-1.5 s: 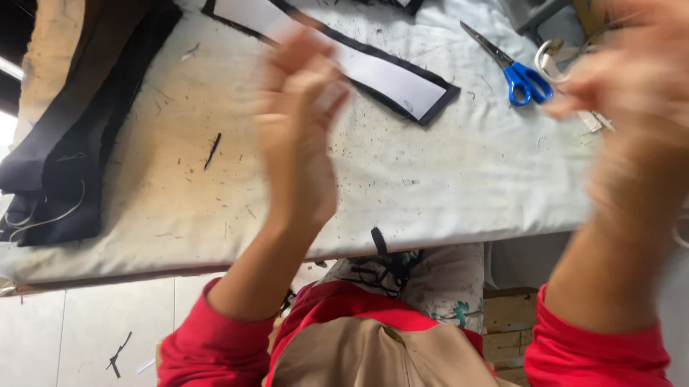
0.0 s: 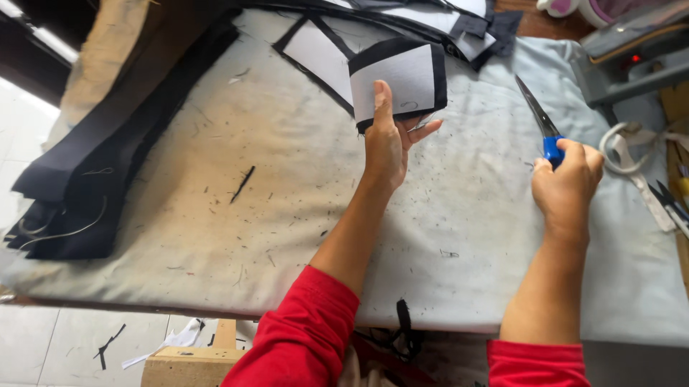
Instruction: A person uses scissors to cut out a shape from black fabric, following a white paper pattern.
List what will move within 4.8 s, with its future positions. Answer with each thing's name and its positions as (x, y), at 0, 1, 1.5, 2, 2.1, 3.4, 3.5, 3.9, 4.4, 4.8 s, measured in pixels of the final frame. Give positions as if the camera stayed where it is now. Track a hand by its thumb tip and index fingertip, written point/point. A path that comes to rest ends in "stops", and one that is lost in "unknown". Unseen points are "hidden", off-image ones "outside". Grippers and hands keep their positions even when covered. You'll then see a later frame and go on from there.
blue-handled scissors: (549, 133) (444, 144) (454, 138) (442, 146) (439, 148) (447, 146) (446, 147) (443, 149) (452, 145) (451, 144)
black fabric strip with white pattern: (377, 84) (364, 65) (282, 29) (348, 71) (349, 71) (358, 73) (357, 73) (352, 72) (356, 88) (360, 85)
left hand: (384, 88)/(406, 87) (405, 86)/(407, 83) (347, 17)/(340, 38) (416, 73)/(409, 75) (415, 75)/(405, 75) (430, 78)/(420, 84) (429, 78)/(420, 84) (423, 77)/(410, 76) (421, 83)/(414, 84) (427, 82)/(413, 83)
right hand: (543, 167)/(561, 148) (456, 179)/(428, 189) (465, 169)/(438, 182) (457, 174)/(427, 193) (455, 177)/(426, 194) (451, 173)/(439, 195) (450, 175)/(438, 196) (443, 179)/(437, 199) (455, 175)/(438, 193) (456, 172)/(436, 192)

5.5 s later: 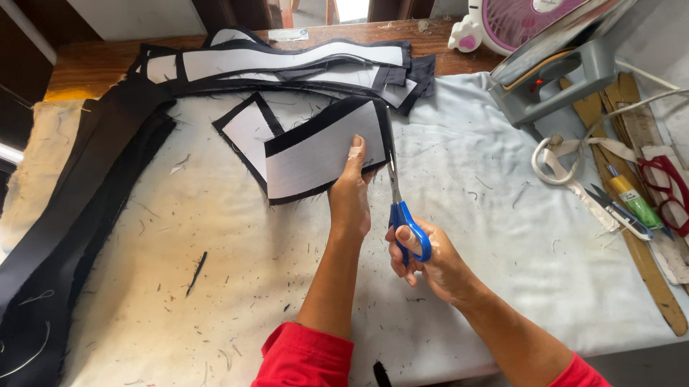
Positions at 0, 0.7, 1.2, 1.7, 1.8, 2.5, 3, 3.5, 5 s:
blue-handled scissors: (396, 195) (392, 199) (397, 195) (396, 197) (396, 197) (401, 194) (407, 192) (420, 185) (473, 156)
black fabric strip with white pattern: (299, 159) (290, 160) (298, 158) (298, 159) (298, 159) (301, 158) (305, 156) (296, 151) (365, 187)
left hand: (362, 150)/(355, 147) (351, 147)/(349, 145) (362, 148)/(355, 146) (361, 149)/(355, 147) (361, 147)/(353, 148) (372, 145)/(358, 151) (383, 147)/(366, 151) (369, 157)/(363, 157) (363, 165)/(373, 217)
right hand: (400, 229)/(389, 246) (393, 234)/(392, 250) (404, 229)/(391, 248) (396, 233)/(392, 250) (396, 234)/(391, 248) (401, 230)/(396, 244) (407, 227)/(398, 242) (413, 219)/(406, 230) (437, 207)/(439, 192)

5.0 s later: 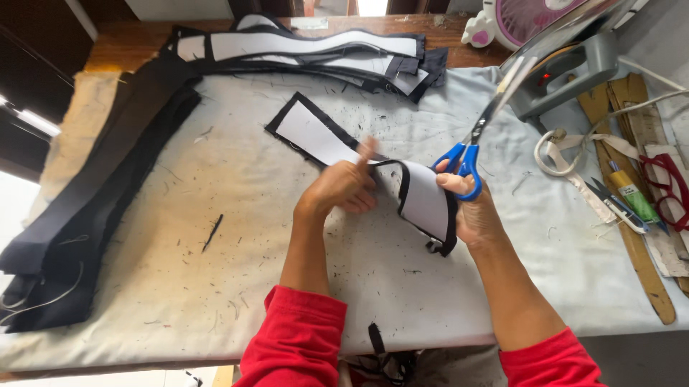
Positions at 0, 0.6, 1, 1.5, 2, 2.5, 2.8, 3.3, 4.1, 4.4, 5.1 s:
blue-handled scissors: (474, 138) (442, 144) (463, 139) (464, 137) (391, 186) (389, 186) (387, 187) (391, 183) (388, 188) (389, 188) (395, 182)
black fabric strip with white pattern: (371, 163) (391, 118) (397, 110) (409, 93) (306, 84) (323, 79) (326, 79) (331, 75) (324, 76) (316, 73) (341, 77)
left hand: (371, 139)/(378, 194) (374, 85)/(347, 76) (409, 178)/(400, 165) (423, 158)/(423, 153) (333, 123)/(327, 127) (349, 134)/(345, 140) (353, 137)/(348, 146) (360, 137)/(355, 146) (346, 140)/(341, 147) (332, 126)/(299, 100) (355, 139)/(315, 86)
right hand: (437, 184)/(440, 172) (417, 194)/(424, 181) (424, 172)/(435, 169) (423, 179)/(435, 171) (404, 233)/(389, 230) (398, 220)/(390, 233) (396, 224)/(389, 234) (401, 217)/(393, 231) (393, 223)/(398, 238) (394, 225)/(399, 237) (400, 218)/(400, 230)

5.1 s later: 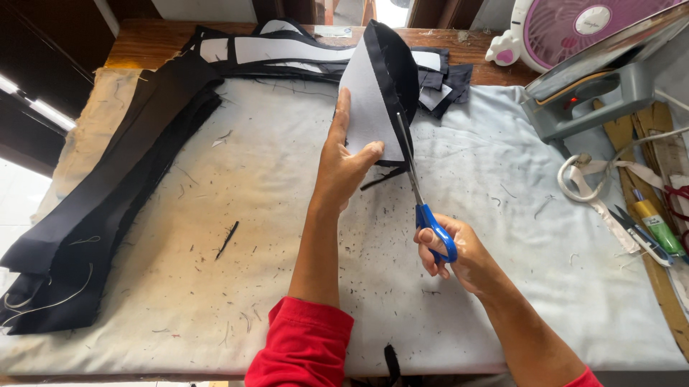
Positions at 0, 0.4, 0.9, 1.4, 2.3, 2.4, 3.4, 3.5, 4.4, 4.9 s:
blue-handled scissors: (419, 198) (415, 200) (423, 194) (421, 195) (435, 199) (434, 199) (442, 198) (442, 197) (432, 203) (437, 199)
black fabric strip with white pattern: (375, 88) (371, 88) (388, 100) (385, 100) (404, 110) (403, 110) (410, 129) (410, 128) (399, 139) (405, 144)
left hand: (384, 153)/(345, 96) (381, 151)/(340, 94) (383, 152)/(363, 97) (381, 152)/(358, 98) (399, 162)/(386, 106) (398, 162)/(385, 106) (408, 176)/(400, 109) (410, 176)/(401, 109) (390, 156)/(398, 128) (405, 181)/(399, 109)
right hand: (423, 236)/(420, 247) (415, 237)/(419, 251) (429, 232)/(421, 242) (424, 233)/(422, 244) (430, 226)/(424, 237) (429, 226)/(424, 237) (435, 226)/(422, 235) (435, 224)/(423, 235) (423, 231)/(422, 242) (433, 226)/(420, 238)

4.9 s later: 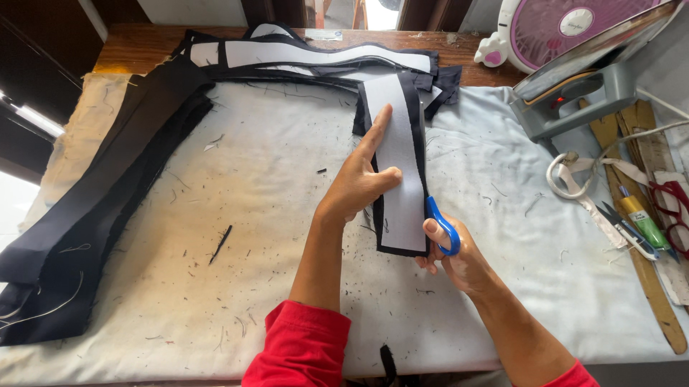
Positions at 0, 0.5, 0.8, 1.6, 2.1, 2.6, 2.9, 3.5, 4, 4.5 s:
blue-handled scissors: (430, 199) (427, 200) (424, 201) (434, 200) (431, 199) (424, 204) (428, 209) (428, 207) (426, 204) (422, 211)
black fabric strip with white pattern: (396, 145) (393, 145) (392, 143) (403, 155) (399, 155) (394, 166) (397, 166) (399, 169) (396, 173) (390, 178)
left hand: (397, 182)/(390, 110) (394, 178)/(385, 108) (392, 173)/(382, 109) (406, 177)/(391, 111) (404, 174)/(388, 110) (390, 154)/(387, 118) (393, 160)/(380, 107) (393, 165)/(381, 108) (397, 159)/(389, 109) (382, 164)/(363, 103)
right hand: (425, 226)/(413, 238) (420, 228)/(414, 239) (416, 231)/(414, 242) (423, 217)/(420, 231) (417, 223)/(417, 237) (414, 232)/(417, 243) (417, 229)/(417, 238) (417, 230)/(417, 244) (417, 229)/(418, 243) (414, 235)/(414, 246)

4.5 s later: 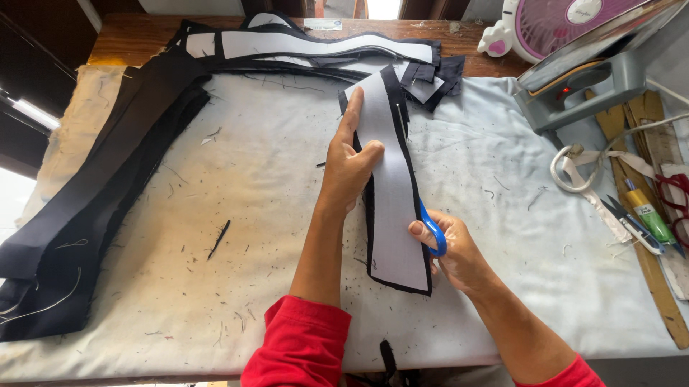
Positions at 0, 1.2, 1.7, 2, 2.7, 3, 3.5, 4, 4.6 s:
black fabric strip with white pattern: (389, 172) (390, 178) (398, 183) (396, 183) (394, 182) (394, 183) (400, 185) (399, 186) (407, 196)
left hand: (381, 157)/(360, 95) (382, 152)/(376, 98) (393, 168)/(376, 95) (392, 167)/(373, 95) (391, 163)/(369, 93) (390, 164)/(367, 94) (396, 168)/(375, 97) (398, 167)/(377, 97) (403, 170)/(389, 101)
right hand: (414, 230)/(414, 240) (416, 232)/(415, 241) (426, 228)/(417, 235) (417, 229)/(413, 240) (412, 229)/(412, 242) (410, 230)/(412, 243) (416, 227)/(416, 238) (414, 227)/(416, 240) (428, 223)/(421, 229)

